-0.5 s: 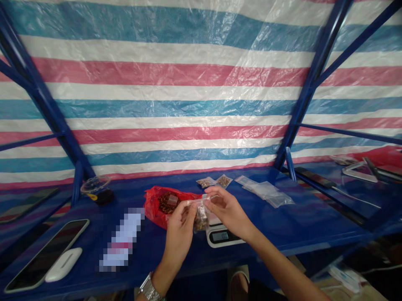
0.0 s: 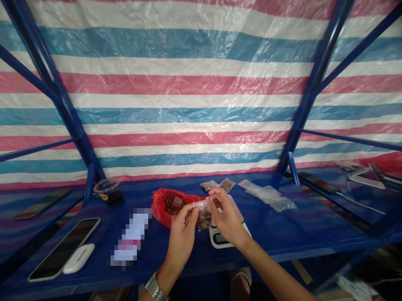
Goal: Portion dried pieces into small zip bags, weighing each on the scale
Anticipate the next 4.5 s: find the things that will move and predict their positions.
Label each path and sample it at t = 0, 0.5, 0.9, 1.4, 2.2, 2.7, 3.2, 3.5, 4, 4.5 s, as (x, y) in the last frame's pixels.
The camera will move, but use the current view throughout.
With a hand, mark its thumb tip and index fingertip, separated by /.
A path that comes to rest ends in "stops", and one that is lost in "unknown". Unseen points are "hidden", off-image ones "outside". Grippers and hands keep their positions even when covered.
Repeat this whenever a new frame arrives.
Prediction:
small zip bag filled with dried pieces: (203, 215) (202, 216) (201, 216) (200, 217) (199, 218) (198, 217) (228, 185) stops
empty clear zip bag: hidden hidden hidden hidden hidden hidden hidden hidden (246, 184) (198, 213)
left hand: (200, 208)/(202, 206) (199, 209)/(202, 206) (199, 208)/(202, 206) (198, 209)/(200, 211) (195, 209)/(197, 216) (189, 206)/(193, 211) (179, 208)/(184, 209) (181, 207)/(186, 209) (188, 209)/(194, 212) (204, 218)/(196, 199)
right hand: (209, 200)/(209, 194) (204, 204)/(205, 193) (200, 206)/(201, 195) (197, 207)/(199, 195) (200, 205)/(205, 193) (204, 200)/(207, 199) (237, 175)/(236, 175) (234, 174)/(233, 174) (246, 181)/(244, 180) (202, 217)/(200, 213)

